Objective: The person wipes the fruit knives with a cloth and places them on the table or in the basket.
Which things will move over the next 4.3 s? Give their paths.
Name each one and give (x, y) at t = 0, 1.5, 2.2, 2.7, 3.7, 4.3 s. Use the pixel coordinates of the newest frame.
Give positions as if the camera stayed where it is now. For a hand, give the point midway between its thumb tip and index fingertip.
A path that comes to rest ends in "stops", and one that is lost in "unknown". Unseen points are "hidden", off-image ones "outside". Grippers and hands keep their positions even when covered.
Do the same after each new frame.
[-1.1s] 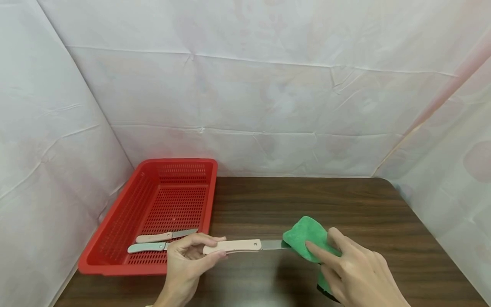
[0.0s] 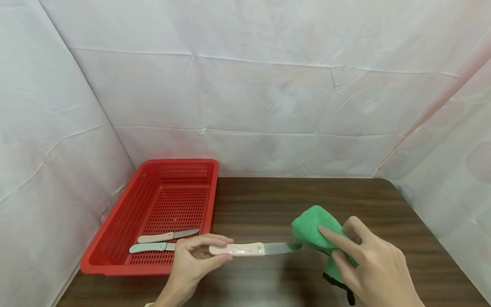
green cloth: (320, 233) (316, 233) (295, 237) (314, 244) (300, 231) (299, 240)
left hand: (225, 255) (225, 257) (236, 257) (223, 258) (232, 257) (232, 259)
right hand: (328, 244) (324, 248) (297, 261) (319, 263) (308, 247) (305, 260)

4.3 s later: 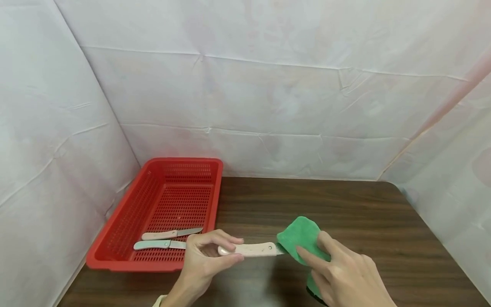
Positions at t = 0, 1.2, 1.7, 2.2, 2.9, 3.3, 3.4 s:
pink-handled fruit knife: (265, 249) (263, 251) (266, 251) (260, 252) (252, 247) (240, 236) hidden
green cloth: (303, 241) (306, 235) (298, 239) (304, 243) (320, 242) (330, 237) hidden
left hand: (235, 258) (233, 262) (239, 262) (230, 263) (221, 257) (211, 245) unknown
right hand: (309, 261) (313, 251) (300, 265) (308, 263) (326, 256) (341, 246) unknown

